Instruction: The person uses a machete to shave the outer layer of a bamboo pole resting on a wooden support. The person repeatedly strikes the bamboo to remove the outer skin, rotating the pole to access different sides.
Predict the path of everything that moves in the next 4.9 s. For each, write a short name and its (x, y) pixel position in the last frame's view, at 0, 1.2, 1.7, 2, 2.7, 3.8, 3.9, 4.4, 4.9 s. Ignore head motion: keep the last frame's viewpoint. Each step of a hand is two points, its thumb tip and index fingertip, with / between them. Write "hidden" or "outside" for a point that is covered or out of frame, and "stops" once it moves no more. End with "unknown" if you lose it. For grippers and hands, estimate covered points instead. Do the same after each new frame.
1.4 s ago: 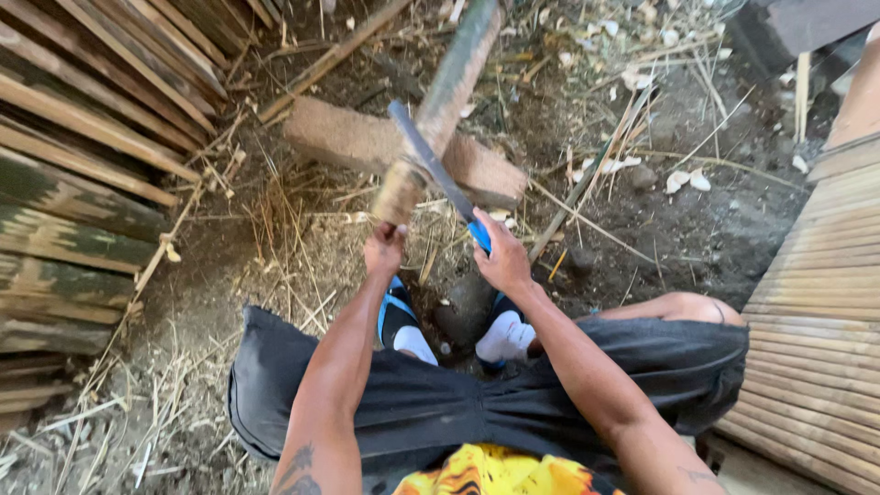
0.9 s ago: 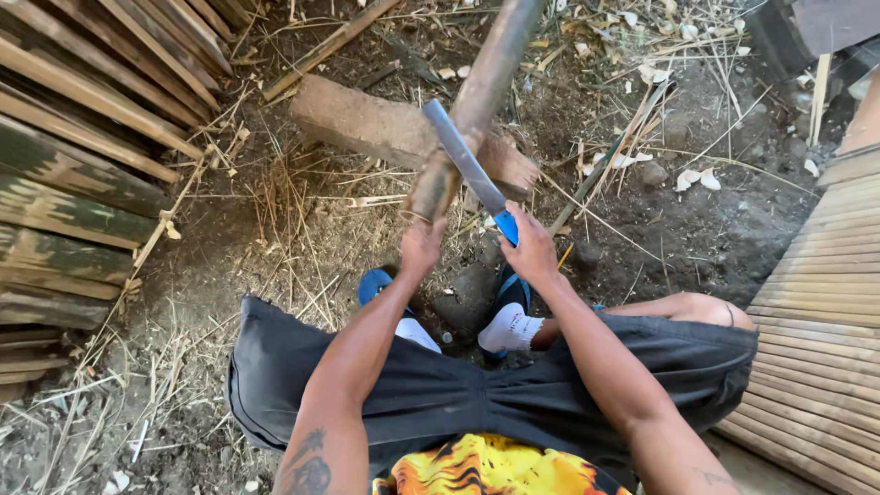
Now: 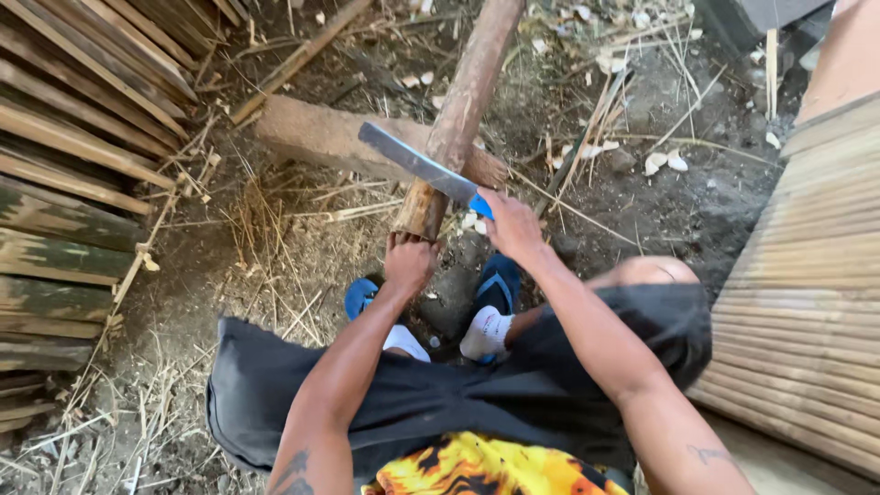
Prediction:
blue-handled machete: (428, 170) (419, 173) (430, 181) (431, 182) (434, 184) (409, 234) (429, 188) (438, 190) (403, 246)
bamboo pole: (459, 118) (453, 133) (462, 162) (458, 169) (455, 170) (466, 166) (467, 177) (462, 171) (460, 172)
left hand: (442, 240)/(426, 245) (413, 231)/(409, 220) (420, 249)/(418, 241) (421, 250)/(418, 236) (421, 259)/(412, 245) (428, 264)/(419, 245) (428, 267)/(424, 253) (423, 261)/(425, 245) (434, 261)/(423, 248)
right hand: (487, 222)/(483, 189) (470, 228)/(478, 204) (487, 220)/(495, 208) (493, 222)/(500, 213) (504, 214)/(505, 211) (487, 229)/(493, 222) (491, 231)/(497, 223) (503, 214)/(504, 212) (478, 224)/(482, 226)

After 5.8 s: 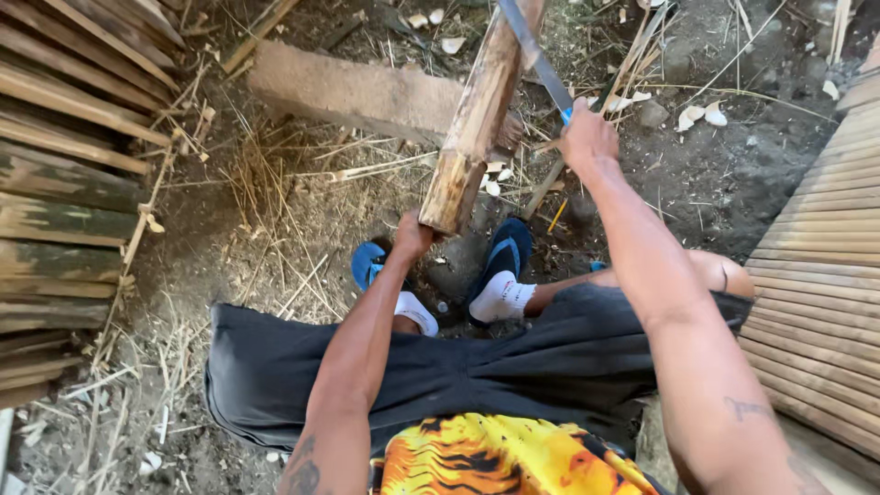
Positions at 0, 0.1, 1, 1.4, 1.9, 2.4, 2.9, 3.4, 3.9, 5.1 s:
blue-handled machete: (536, 58) (486, 87) (533, 60) (461, 113) (415, 206) (454, 136) (427, 176) (471, 109) (422, 201) (414, 193)
left hand: (436, 217)/(443, 217) (435, 214)/(444, 214) (434, 219)/(437, 207) (418, 220)/(417, 204) (425, 210)/(424, 198) (418, 216)/(412, 197) (425, 216)/(423, 215) (424, 215)/(423, 201) (424, 210)/(429, 204) (433, 213)/(428, 204)
right hand: (568, 123)/(573, 120) (547, 138)/(552, 138) (576, 131)/(591, 122) (508, 172)/(520, 166) (496, 202)/(505, 202) (513, 191)/(523, 179) (506, 196)/(510, 198) (529, 166)/(537, 156) (503, 203)/(507, 196) (498, 195)/(497, 190)

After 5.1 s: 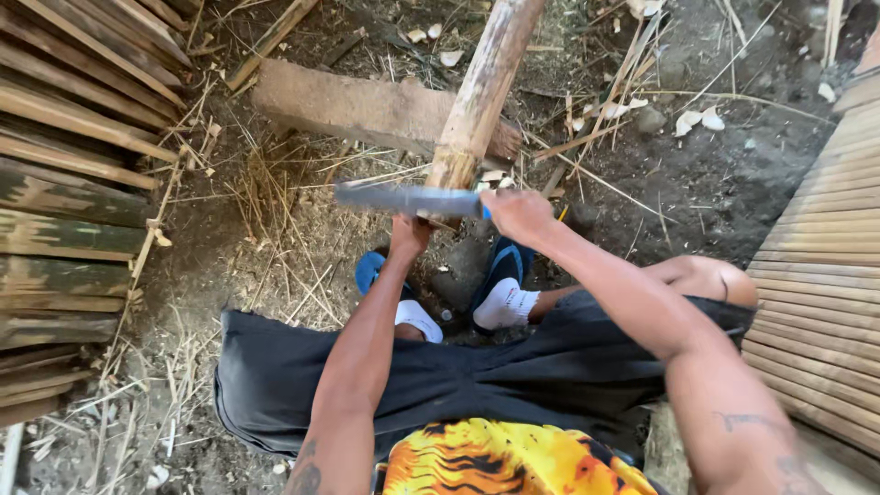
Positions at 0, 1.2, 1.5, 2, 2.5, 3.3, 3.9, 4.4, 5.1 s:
blue-handled machete: (417, 201) (502, 101) (417, 190) (444, 150) (460, 140) (473, 125) (480, 110) (476, 106) (488, 115)
bamboo pole: (477, 109) (484, 119) (492, 123) (488, 129) (491, 124) (486, 133) (477, 136) (475, 135) (481, 139)
right hand: (499, 203)/(497, 198) (543, 168)/(556, 157) (499, 215)/(501, 209) (519, 198)/(514, 188) (534, 192)/(531, 183) (536, 180)/(537, 176) (539, 166)/(544, 158) (528, 178)/(530, 161) (527, 182)/(541, 170)

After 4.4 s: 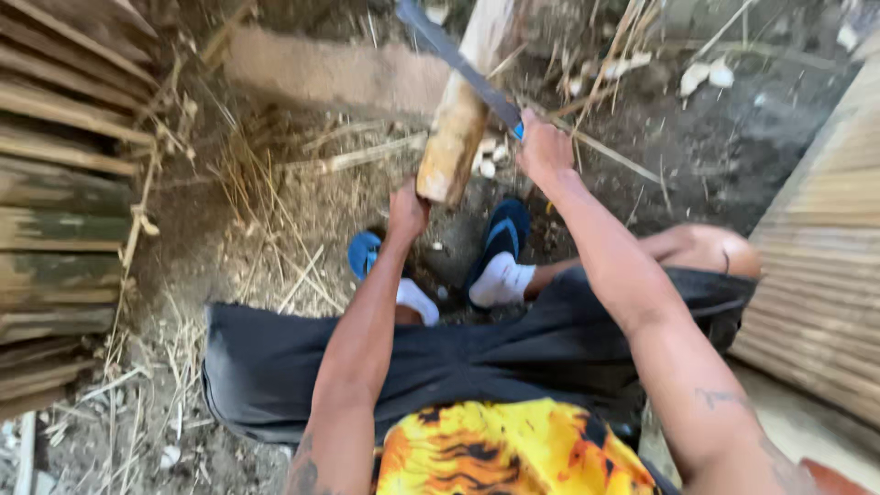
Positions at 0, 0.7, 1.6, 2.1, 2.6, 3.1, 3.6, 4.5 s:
blue-handled machete: (465, 69) (478, 77) (487, 72) (420, 142) (427, 133) (448, 108) (439, 113) (490, 81)
bamboo pole: (466, 100) (473, 105) (481, 97) (476, 98) (477, 99) (477, 93) (474, 92) (486, 100)
right hand: (525, 144)/(527, 125) (524, 149)/(539, 135) (557, 139)/(561, 118) (500, 177)/(501, 166) (509, 177)/(507, 171) (525, 151)/(530, 145) (511, 173)/(509, 158) (536, 152)/(550, 140)

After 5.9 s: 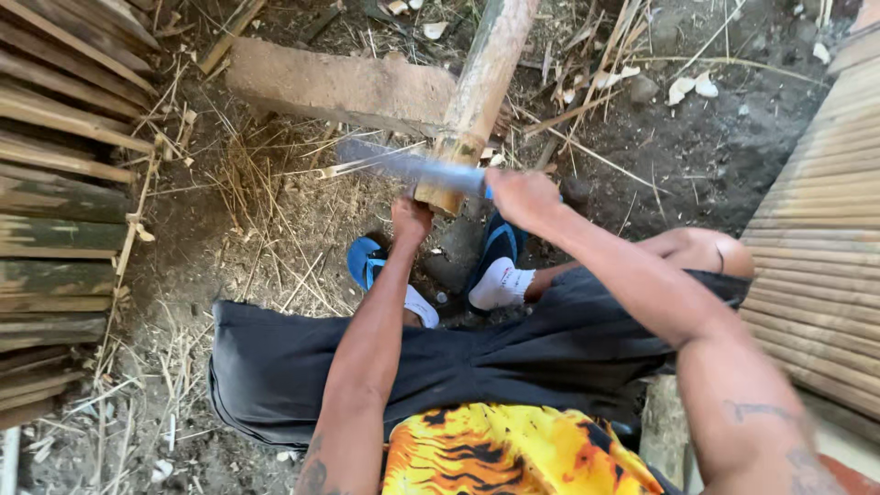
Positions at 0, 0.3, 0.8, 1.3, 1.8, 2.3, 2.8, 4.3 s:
blue-handled machete: (419, 169) (476, 73) (430, 142) (484, 90) (441, 117) (445, 138) (456, 109) (444, 125)
right hand: (499, 183)/(501, 177) (539, 127)/(543, 122) (522, 157)/(521, 152) (529, 165)/(540, 149) (517, 167)/(517, 161) (526, 174)/(527, 163) (523, 154)/(526, 158) (512, 190)/(517, 174)

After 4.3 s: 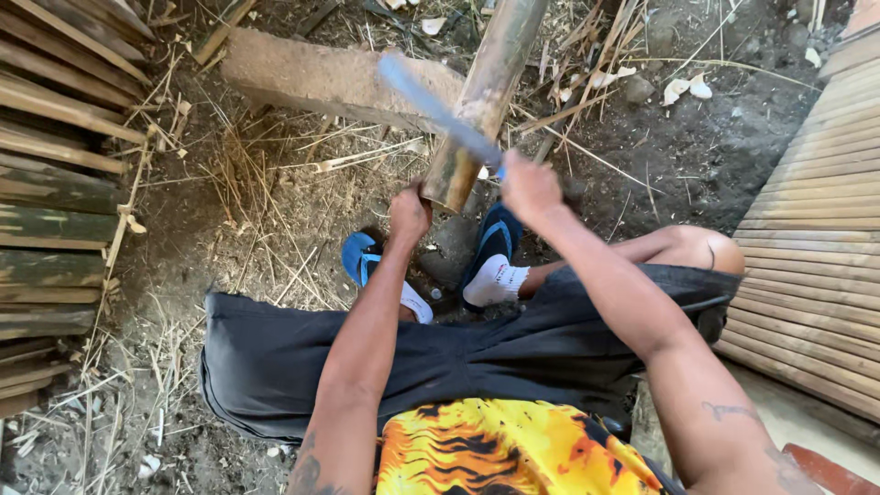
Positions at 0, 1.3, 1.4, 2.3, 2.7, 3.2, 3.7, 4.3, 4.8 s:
blue-handled machete: (444, 117) (486, 79) (493, 67) (491, 87) (422, 170) (514, 52) (439, 101) (407, 170) (523, 51)
right hand: (511, 183)/(516, 168) (533, 156)/(540, 143) (536, 148)/(544, 133) (529, 167)/(540, 152) (505, 191)/(506, 184) (552, 126)/(557, 110) (518, 162)/(517, 149) (490, 180)/(493, 179) (551, 126)/(556, 118)

